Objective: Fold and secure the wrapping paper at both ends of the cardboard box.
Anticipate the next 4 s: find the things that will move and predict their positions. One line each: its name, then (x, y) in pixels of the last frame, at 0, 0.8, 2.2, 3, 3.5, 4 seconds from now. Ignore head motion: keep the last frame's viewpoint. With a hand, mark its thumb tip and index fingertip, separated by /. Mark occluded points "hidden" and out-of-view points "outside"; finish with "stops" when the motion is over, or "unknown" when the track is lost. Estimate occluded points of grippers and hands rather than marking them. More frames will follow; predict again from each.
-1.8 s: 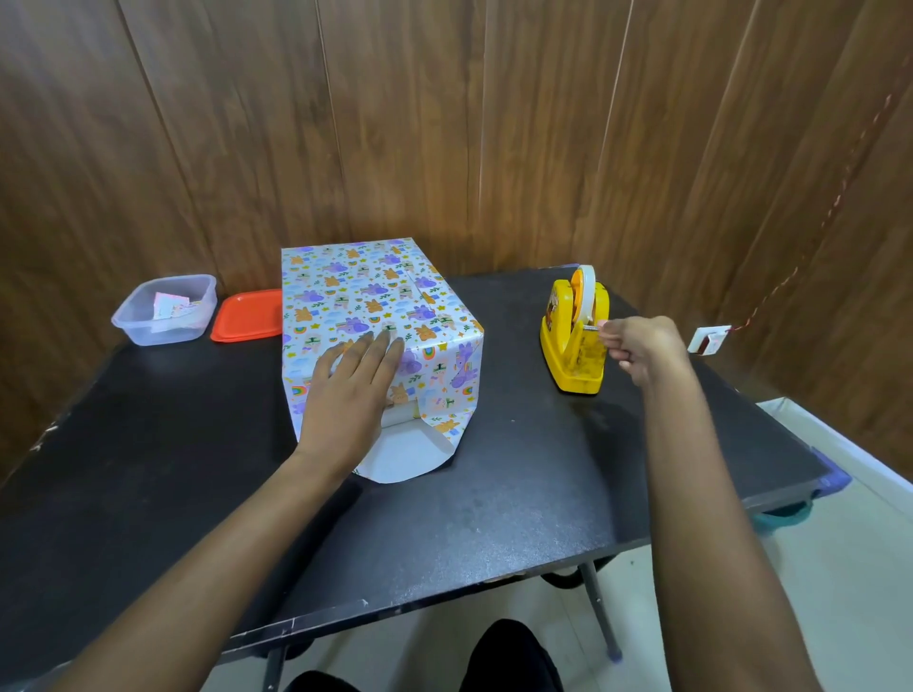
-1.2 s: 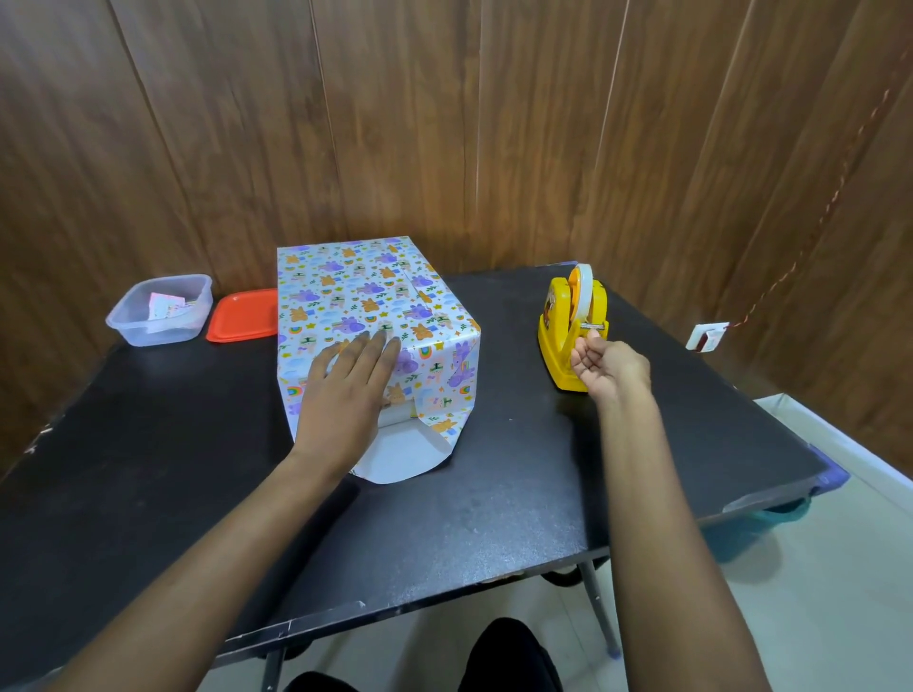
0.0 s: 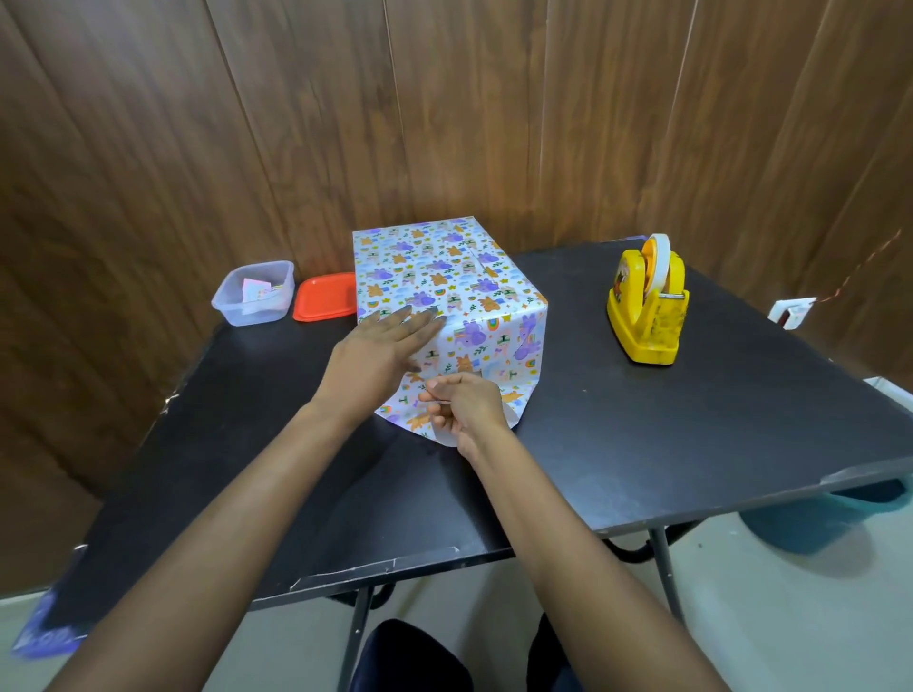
box wrapped in patterned paper: (451, 307) (449, 306) (453, 306) (520, 325) (510, 325) (470, 312)
left hand: (405, 370)/(435, 320) (399, 368)/(433, 319) (375, 315)/(387, 311) (412, 356)/(432, 371) (445, 307)/(450, 310) (378, 320)/(380, 350)
right hand: (430, 389)/(434, 387) (414, 375)/(427, 387) (560, 272)/(533, 313) (536, 308)/(533, 317) (606, 317)/(584, 308) (585, 278)/(588, 323)

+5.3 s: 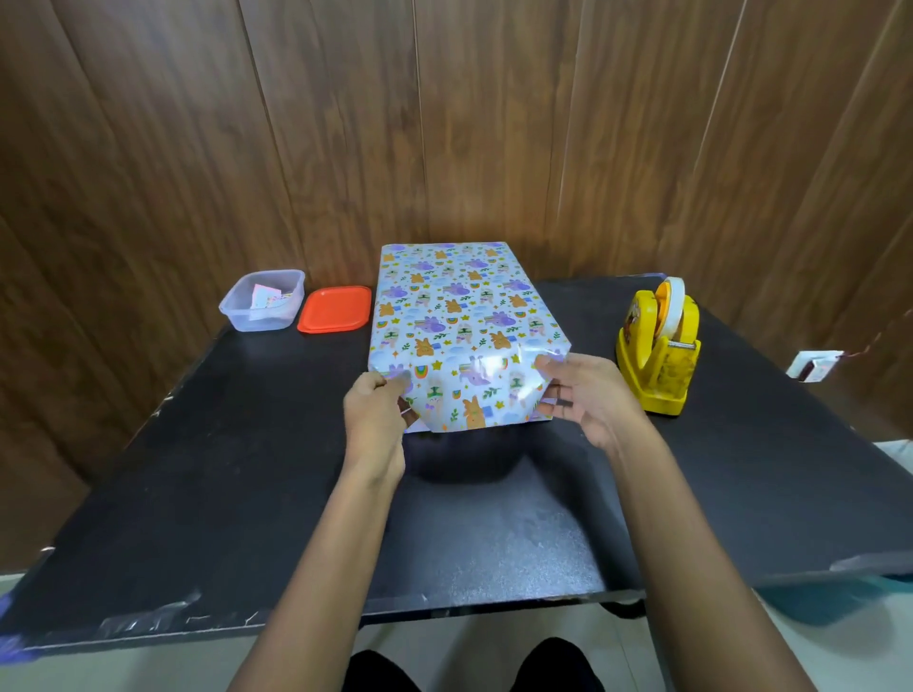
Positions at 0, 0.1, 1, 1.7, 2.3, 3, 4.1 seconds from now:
left hand: (407, 378)/(403, 379) (408, 380)/(406, 385) (422, 403)/(413, 419) (419, 398)/(416, 425) (419, 393)/(471, 334) (422, 385)/(492, 354) (417, 394)/(489, 357)
right hand: (534, 362)/(532, 366) (534, 369)/(531, 368) (511, 394)/(520, 409) (514, 402)/(522, 419) (515, 393)/(524, 410) (532, 377)/(549, 400) (674, 352)/(667, 359)

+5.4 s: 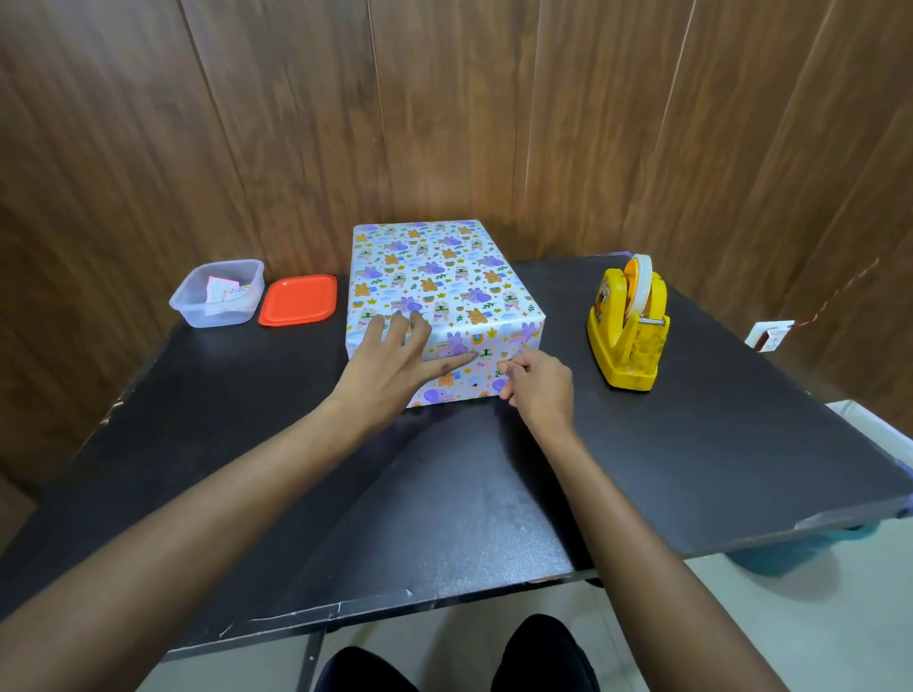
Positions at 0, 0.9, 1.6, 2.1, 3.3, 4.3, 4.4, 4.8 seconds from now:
left hand: (393, 382)/(464, 342) (393, 394)/(464, 318) (384, 394)/(454, 317) (387, 394)/(457, 314) (383, 370)/(422, 313) stops
right hand: (507, 362)/(503, 375) (644, 296)/(650, 300) (648, 301)/(667, 302) (648, 333)/(642, 336) (401, 392)/(402, 394) (395, 395)/(396, 389) (397, 399)/(401, 386) (394, 393)/(393, 403)

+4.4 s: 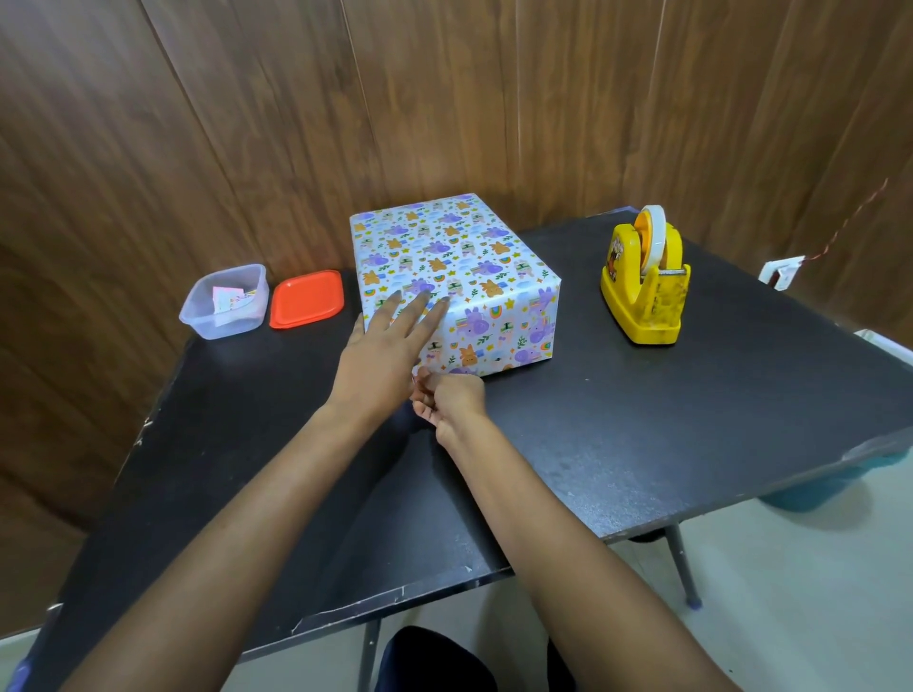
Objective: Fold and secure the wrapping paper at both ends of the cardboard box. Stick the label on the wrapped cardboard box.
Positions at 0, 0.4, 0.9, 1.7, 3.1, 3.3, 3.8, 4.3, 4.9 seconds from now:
box wrapped in patterned paper: (452, 285) (452, 286) (454, 286) (449, 294) (473, 305) stops
clear plastic container: (225, 300) (225, 300) (225, 300) (225, 300) (225, 300) (225, 300) (227, 296) (212, 344) (195, 413)
red plastic lid: (307, 298) (307, 298) (307, 298) (307, 298) (307, 298) (307, 298) (296, 289) (303, 318) (320, 381)
left hand: (412, 357)/(437, 291) (405, 357)/(438, 292) (410, 361)/(438, 292) (413, 327)/(383, 280) (321, 274)/(328, 269) (249, 275)/(256, 269) (217, 319)/(220, 290) (203, 375)/(225, 356) (173, 390)/(191, 383)
right hand: (422, 383)/(424, 369) (419, 378)/(420, 387) (431, 373)/(446, 384) (539, 262)/(541, 270) (456, 241)/(441, 250) (356, 248)/(338, 254) (264, 315)/(268, 309) (279, 355)/(274, 360) (221, 352)/(220, 364)

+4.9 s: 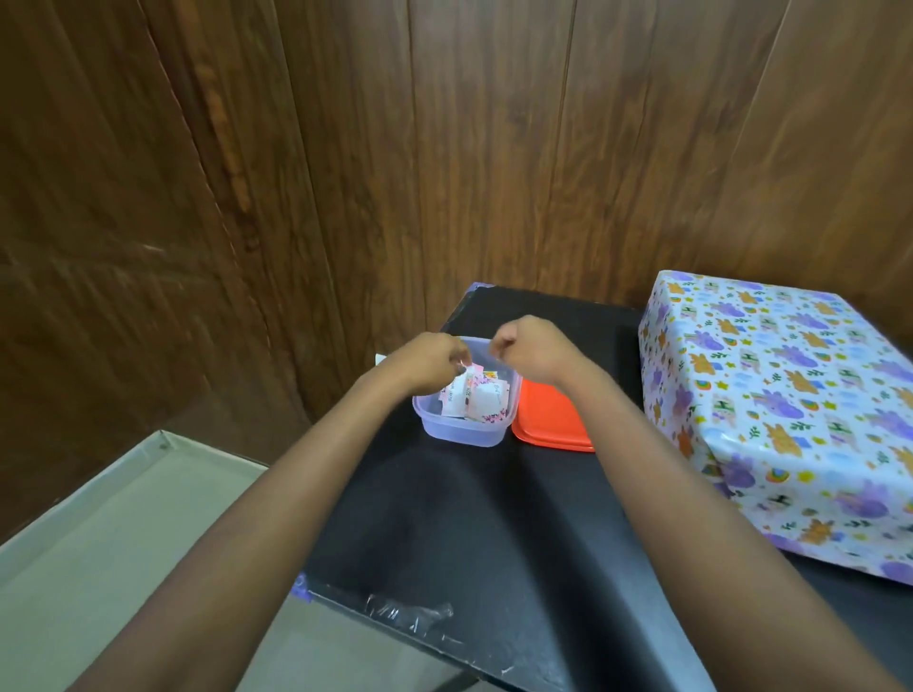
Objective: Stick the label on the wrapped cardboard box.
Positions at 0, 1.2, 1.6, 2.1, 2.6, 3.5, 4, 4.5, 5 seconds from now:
pink floral label sticker: (462, 391) (480, 387) (481, 381) (560, 344) (807, 398) (776, 384) (770, 377) (754, 375) (757, 375)
left hand: (457, 364)/(467, 362) (463, 405)/(472, 392) (478, 401)/(467, 391) (552, 343)/(552, 342) (741, 361)/(738, 373) (785, 348)/(803, 367) (794, 335)/(784, 342) (797, 329)/(775, 334) (790, 331)/(771, 335)
right hand: (511, 350)/(499, 359) (481, 398)/(484, 382) (486, 370)/(481, 368) (577, 328)/(587, 323) (792, 348)/(775, 342) (822, 354)/(796, 362) (807, 353)/(791, 362) (819, 354)/(816, 368) (827, 362)/(818, 372)

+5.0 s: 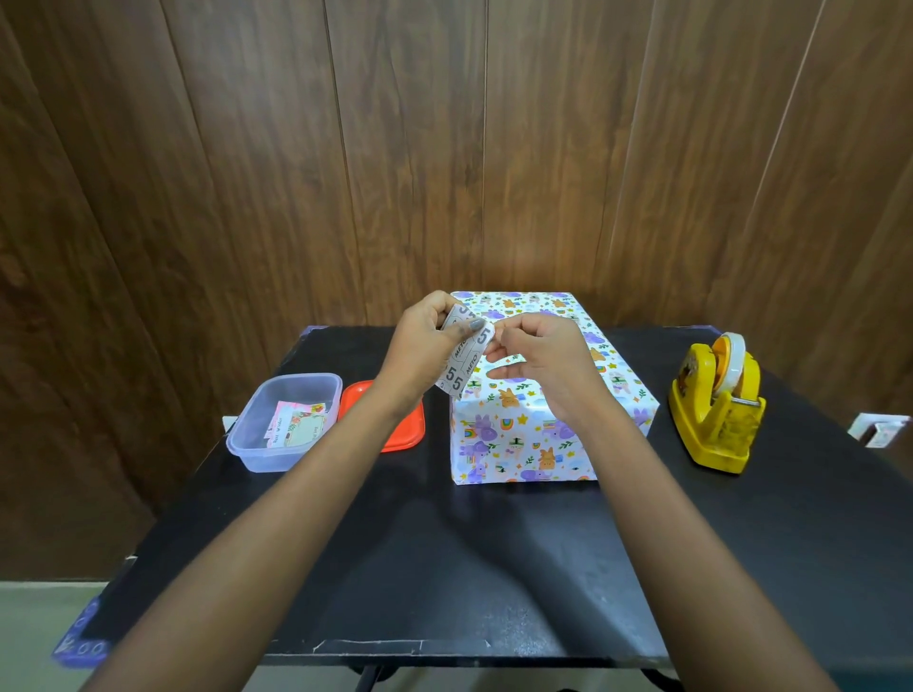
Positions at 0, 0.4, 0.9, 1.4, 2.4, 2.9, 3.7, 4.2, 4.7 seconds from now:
pink floral label sticker: (464, 354) (456, 357) (454, 358) (451, 359) (455, 368) (461, 393) (456, 385) (447, 410) (444, 417)
left hand: (479, 319)/(467, 324) (476, 323)/(464, 327) (475, 322)/(461, 327) (474, 326)/(462, 326) (473, 328)/(463, 322) (463, 330)/(469, 352) (445, 336)/(455, 349) (445, 363)/(452, 377) (434, 369)/(441, 379)
right hand: (501, 336)/(490, 343) (493, 331)/(491, 338) (491, 335)/(484, 343) (491, 338)/(485, 345) (490, 345)/(483, 352) (474, 345)/(467, 352) (476, 352)/(467, 360) (466, 374)/(458, 382) (465, 380)/(459, 389)

